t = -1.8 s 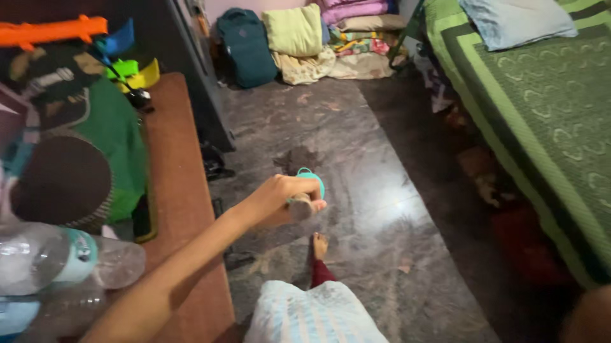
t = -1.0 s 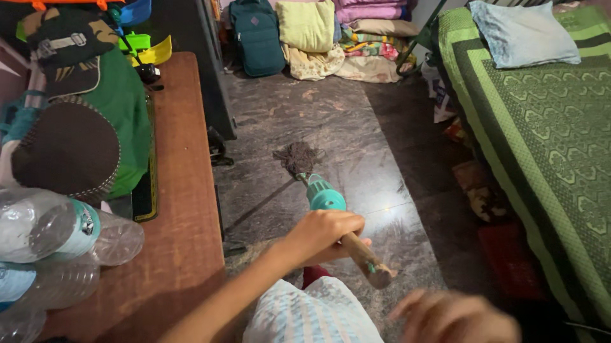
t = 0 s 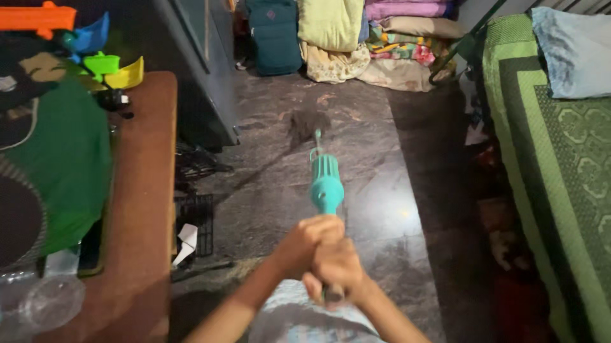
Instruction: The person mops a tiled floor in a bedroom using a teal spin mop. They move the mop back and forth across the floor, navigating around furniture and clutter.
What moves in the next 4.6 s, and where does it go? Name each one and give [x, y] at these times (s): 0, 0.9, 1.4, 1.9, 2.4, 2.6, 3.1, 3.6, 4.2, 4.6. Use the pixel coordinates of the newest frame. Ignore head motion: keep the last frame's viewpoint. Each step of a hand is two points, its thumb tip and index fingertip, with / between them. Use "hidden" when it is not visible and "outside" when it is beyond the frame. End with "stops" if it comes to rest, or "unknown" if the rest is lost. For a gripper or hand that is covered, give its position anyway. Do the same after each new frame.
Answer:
teal mop with wooden handle: [327, 186] [371, 233] [340, 305] [402, 195] [434, 127] [446, 147] [423, 238] [440, 212] [496, 156] [500, 157]
left hand: [339, 251]/[337, 241] [389, 304]/[379, 291] outside [394, 256]/[388, 249] [422, 181]/[421, 178] [435, 206]/[430, 199] [404, 310]/[388, 298] [425, 276]/[408, 265] [474, 207]/[465, 201] [475, 212]/[467, 202]
right hand: [308, 273]/[331, 281] [356, 325]/outside outside [357, 277]/[374, 283] [409, 190]/[414, 190] [420, 219]/[421, 217] [344, 327]/[375, 337] [374, 284]/[397, 299] [441, 229]/[444, 216] [445, 212]/[451, 214]

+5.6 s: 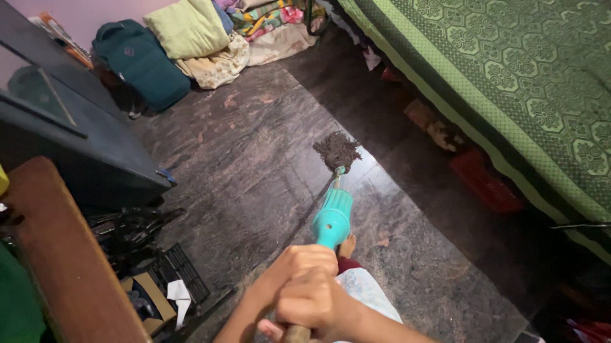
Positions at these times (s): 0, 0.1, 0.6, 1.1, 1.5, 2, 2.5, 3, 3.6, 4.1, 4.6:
teal mop with wooden handle: [333, 217] [340, 212] [409, 145] [410, 146] [375, 257] outside [445, 250] [463, 195] outside outside [427, 276]
left hand: [332, 286]/[324, 278] [336, 285]/[319, 275] [409, 201]/[395, 198] [407, 212]/[395, 202] outside/[355, 334] outside [431, 307]/[425, 295] [461, 248]/[448, 240] outside outside outside
right hand: [263, 325]/[297, 320] [272, 312]/[301, 315] [372, 215]/[389, 218] [368, 228]/[373, 224] outside outside [367, 336]/[383, 331] [416, 264]/[429, 264] outside outside outside

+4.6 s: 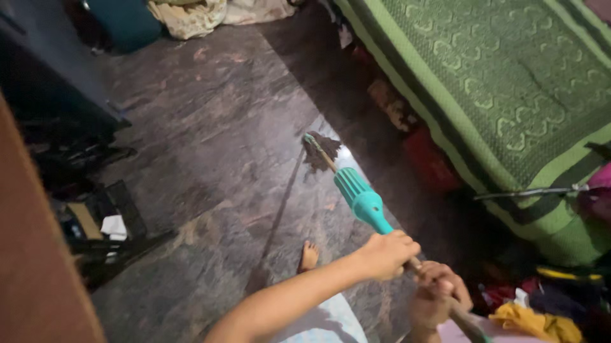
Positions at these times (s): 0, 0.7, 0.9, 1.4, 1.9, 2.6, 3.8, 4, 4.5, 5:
teal mop with wooden handle: [360, 197] [321, 147] [328, 186] outside [329, 273] [274, 155] outside [304, 290] [226, 197] [257, 276]
left hand: [404, 268]/[408, 258] [350, 193]/[349, 195] [361, 239]/[357, 239] outside [423, 336]/[409, 322] [316, 190]/[311, 192] outside [398, 325]/[395, 316] [284, 218]/[278, 221] [328, 301]/[322, 300]
right hand: [448, 285]/[433, 285] [344, 200]/[350, 213] [359, 249]/[363, 263] outside outside [305, 202]/[307, 207] outside outside/[450, 333] [272, 234]/[275, 238] outside

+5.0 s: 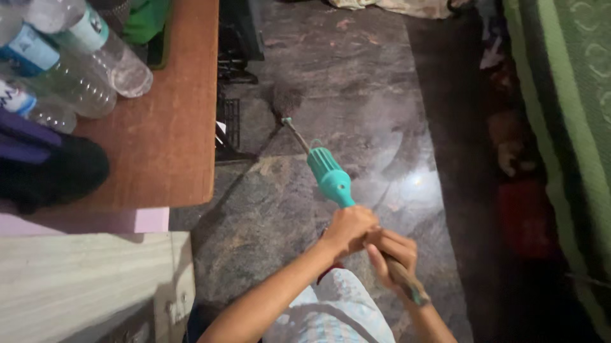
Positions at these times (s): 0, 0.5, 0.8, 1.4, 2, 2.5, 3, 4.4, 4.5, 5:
teal mop with wooden handle: [329, 176] [350, 292] [346, 260] [300, 133] [324, 185] [282, 318] [340, 230] outside outside [379, 289]
left hand: [374, 232]/[368, 230] outside [436, 337]/[430, 320] [354, 172]/[346, 172] [393, 230]/[375, 233] outside [324, 283]/[313, 278] outside outside outside
right hand: [371, 243]/[370, 246] outside outside [353, 168]/[350, 173] [382, 240]/[376, 248] outside [247, 305]/[262, 308] outside outside outside

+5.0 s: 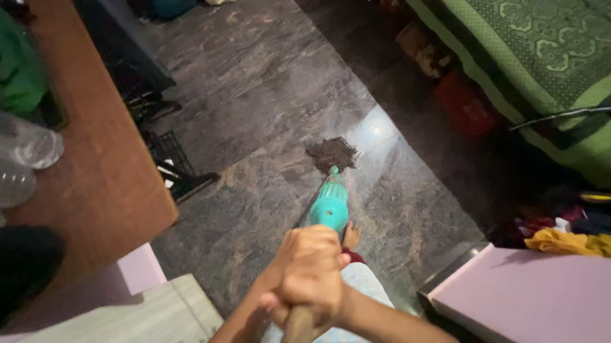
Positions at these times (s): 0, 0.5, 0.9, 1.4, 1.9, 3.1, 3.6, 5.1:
teal mop with wooden handle: [329, 207] [371, 115] [374, 137] [348, 241] [366, 210] [408, 178] [352, 277] [481, 175]
left hand: [341, 280]/[332, 266] [369, 172]/[371, 169] [376, 200]/[363, 194] [354, 303]/[339, 301] [377, 277]/[360, 276] [404, 239]/[390, 235] [337, 328]/[322, 322] [457, 243]/[448, 235]
right hand: [269, 299]/[293, 298] [355, 190]/[356, 183] [346, 211]/[347, 208] outside outside [361, 260]/[386, 276] outside [446, 251]/[467, 267]

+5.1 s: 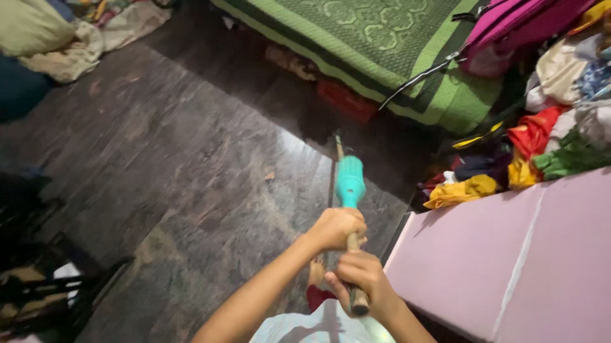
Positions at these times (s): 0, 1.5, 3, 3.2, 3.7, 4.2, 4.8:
teal mop with wooden handle: [349, 181] [407, 220] outside outside [216, 258] [221, 307] outside
left hand: [364, 242]/[354, 238] [393, 277]/[383, 270] outside outside [279, 268]/[273, 273] [287, 305]/[277, 309] outside
right hand: [328, 275]/[347, 283] [328, 318]/[352, 325] outside outside [271, 339]/[286, 332] outside outside

